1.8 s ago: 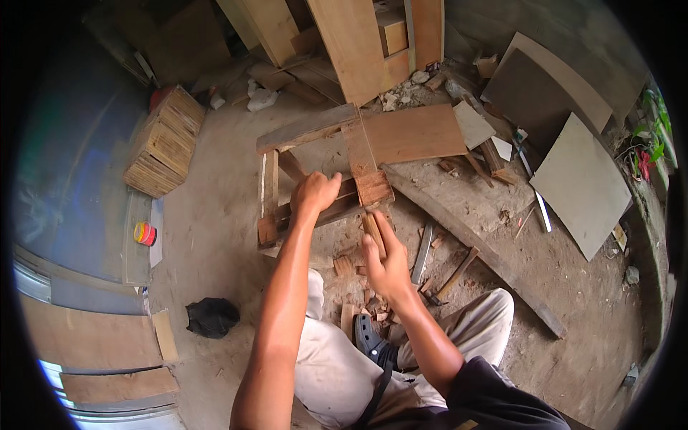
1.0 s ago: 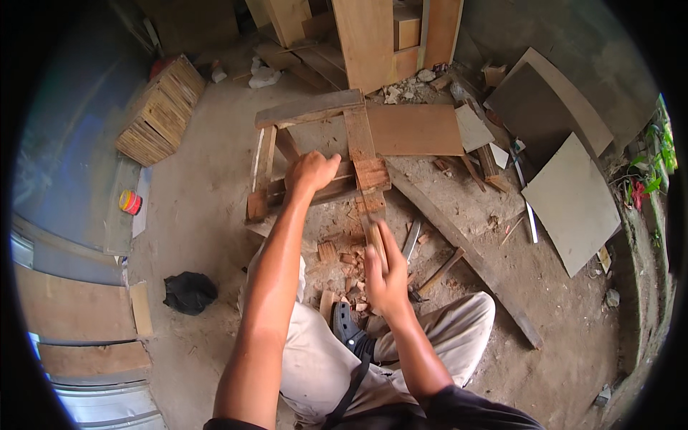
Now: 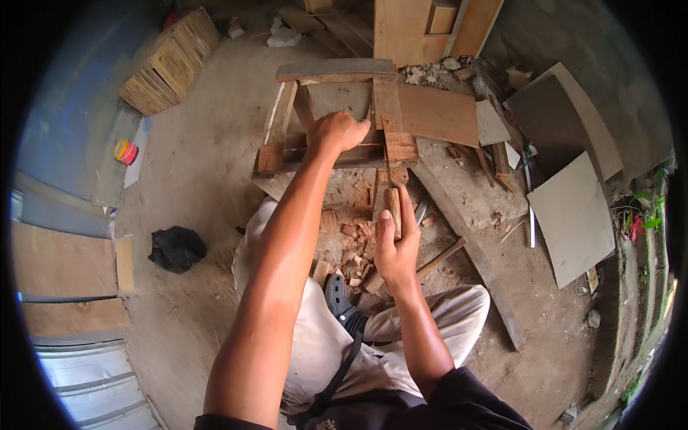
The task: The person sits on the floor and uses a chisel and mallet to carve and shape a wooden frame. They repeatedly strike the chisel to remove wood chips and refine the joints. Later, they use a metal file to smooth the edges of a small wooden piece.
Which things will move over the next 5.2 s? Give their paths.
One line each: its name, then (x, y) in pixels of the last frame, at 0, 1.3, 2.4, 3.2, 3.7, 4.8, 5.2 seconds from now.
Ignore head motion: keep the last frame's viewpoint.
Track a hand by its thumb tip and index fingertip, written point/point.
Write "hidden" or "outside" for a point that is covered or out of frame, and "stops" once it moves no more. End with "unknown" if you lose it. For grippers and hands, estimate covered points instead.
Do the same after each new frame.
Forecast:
hand saw with wooden handle: (390, 185) (397, 218) (396, 224) (383, 189) (387, 172) (397, 223) (396, 208)
left hand: (364, 126)/(345, 132) (366, 127)/(351, 135) (360, 110)/(335, 116) (359, 122)/(335, 131) (364, 122)/(342, 138) (366, 129)/(353, 138) (365, 123)/(348, 140)
right hand: (386, 221)/(400, 188) (391, 248)/(409, 218) (389, 264)/(402, 232) (374, 218)/(388, 189) (385, 211)/(395, 186) (392, 246)/(402, 218) (393, 237)/(404, 205)

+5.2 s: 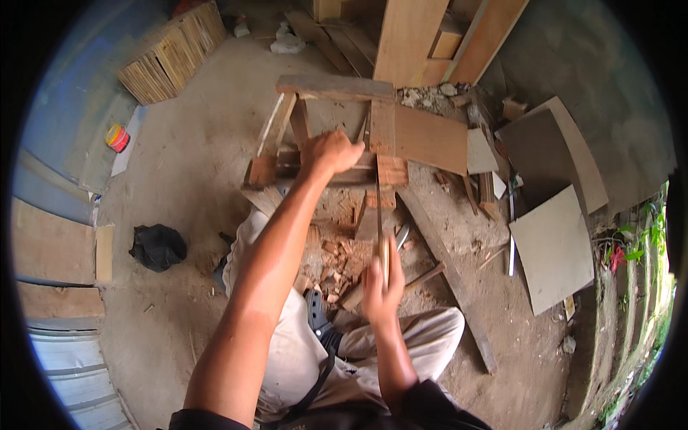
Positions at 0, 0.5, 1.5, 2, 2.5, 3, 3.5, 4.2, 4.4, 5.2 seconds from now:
hand saw with wooden handle: (382, 233) (380, 249) (383, 252) (381, 233) (371, 256) (410, 280) (418, 279) (408, 290) (420, 281) (398, 248)
left hand: (358, 144)/(340, 160) (362, 147)/(343, 162) (359, 145)/(341, 162) (358, 145)/(340, 160) (360, 134)/(341, 155) (369, 124)/(339, 138) (360, 178)/(344, 138) (365, 191)/(349, 151) (377, 165)/(348, 147) (366, 135)/(340, 145)
right hand: (376, 261)/(389, 231) (374, 278)/(390, 243) (375, 284)/(391, 247) (376, 260)/(389, 231) (359, 290)/(375, 263) (393, 300)/(414, 283) (386, 300)/(409, 283) (380, 296)/(402, 292) (394, 290)/(405, 285) (367, 301)/(374, 288)

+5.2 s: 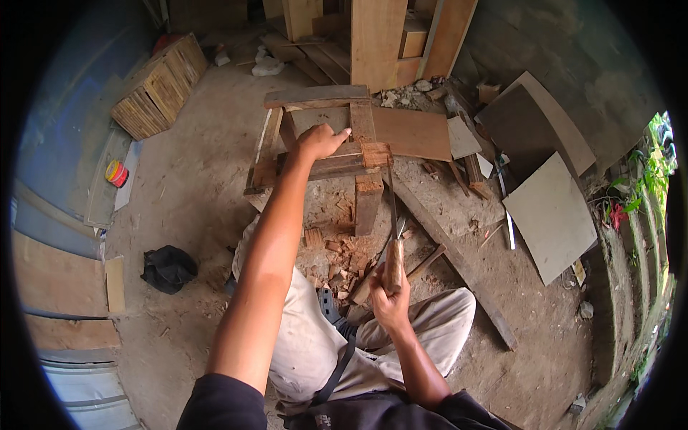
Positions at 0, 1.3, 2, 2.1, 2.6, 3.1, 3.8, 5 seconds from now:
hand saw with wooden handle: (393, 228) (374, 218) (372, 185) (370, 176) (374, 192) (375, 225) (372, 182) (378, 235)
left hand: (350, 134)/(328, 147) (345, 138)/(328, 160) (344, 139)/(325, 154) (344, 138)/(325, 154) (344, 139)/(326, 157) stops
right hand: (372, 282)/(377, 269) (362, 258)/(364, 240) (366, 238)/(367, 233) (360, 232)/(362, 228) (364, 248)/(365, 247) (363, 263)/(365, 255) (367, 240)/(366, 236) (368, 267)/(369, 264)

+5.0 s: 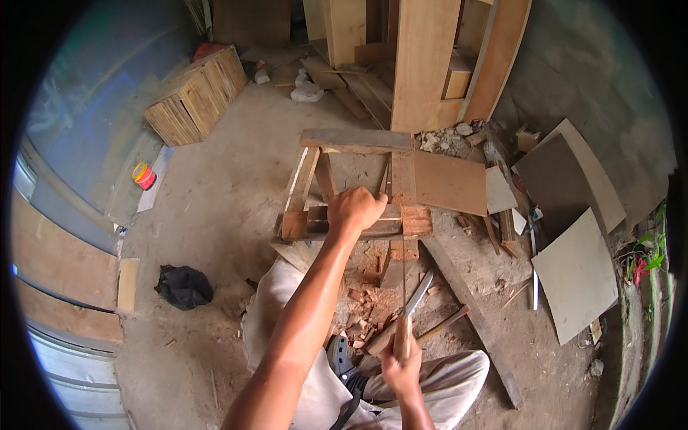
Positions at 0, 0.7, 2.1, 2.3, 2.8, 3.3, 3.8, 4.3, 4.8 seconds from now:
hand saw with wooden handle: (405, 303) (405, 257) (402, 287) (398, 259) (399, 248) (400, 246) (405, 263) (412, 281) (405, 268)
left hand: (382, 197)/(362, 215) (380, 196)/(361, 216) (365, 244)/(363, 201) (365, 242)/(364, 204) (370, 245)/(368, 201) (371, 239)/(367, 200) (372, 240)/(368, 200) (368, 239)/(365, 200) (367, 248)/(368, 209)
right hand: (391, 335)/(392, 331) (387, 308)/(387, 296) (388, 315)/(411, 287) (386, 285)/(407, 261) (388, 281)/(408, 256) (391, 280)/(406, 257) (397, 302)/(408, 279) (399, 312)/(412, 289) (391, 293)/(405, 272)

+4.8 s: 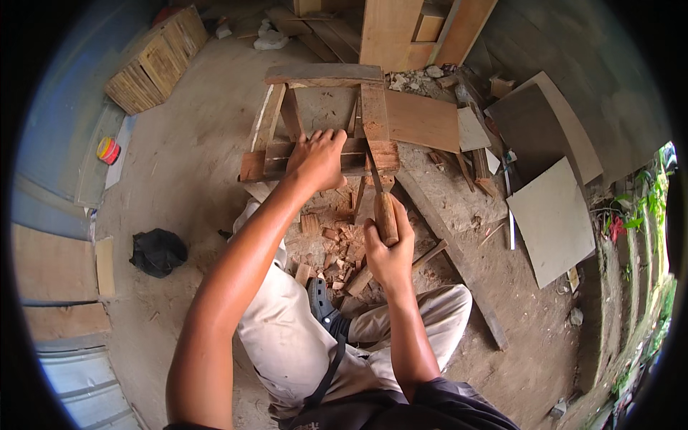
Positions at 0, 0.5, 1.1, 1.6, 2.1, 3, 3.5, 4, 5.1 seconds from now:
hand saw with wooden handle: (381, 193) (376, 218) (371, 234) (372, 245) (371, 221) (373, 204) (381, 196) (375, 191) (419, 287)
right hand: (368, 221)/(381, 198) (362, 260)/(377, 229) (358, 260)/(378, 223) (355, 266)/(378, 231) (356, 253)/(377, 221) (360, 238)/(378, 207) (368, 237)/(386, 209) (365, 232)/(386, 201) (409, 326)/(422, 294)

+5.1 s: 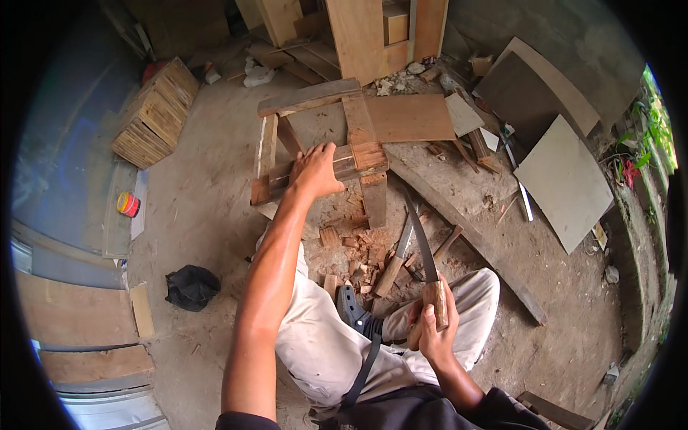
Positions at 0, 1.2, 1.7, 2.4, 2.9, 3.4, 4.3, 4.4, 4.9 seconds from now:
hand saw with wooden handle: (430, 269) (375, 212) (378, 206) (373, 192) (370, 177) (370, 172) (440, 260) (437, 261) (384, 224)
left hand: (338, 186)/(329, 149) (339, 189)/(336, 155) (340, 184)/(334, 148) (339, 183)/(335, 149) (337, 179)/(336, 142) (341, 177)/(337, 140) (338, 180)/(317, 144) (337, 180)/(318, 144) (334, 148)/(314, 146)
right hand: (426, 307)/(436, 275) (357, 244)/(370, 231) (364, 241)/(369, 231) (365, 240)/(368, 241) (364, 227)/(371, 236) (367, 213)/(372, 224) (439, 299)/(422, 275) (435, 295)/(418, 277) (387, 258)/(380, 253)

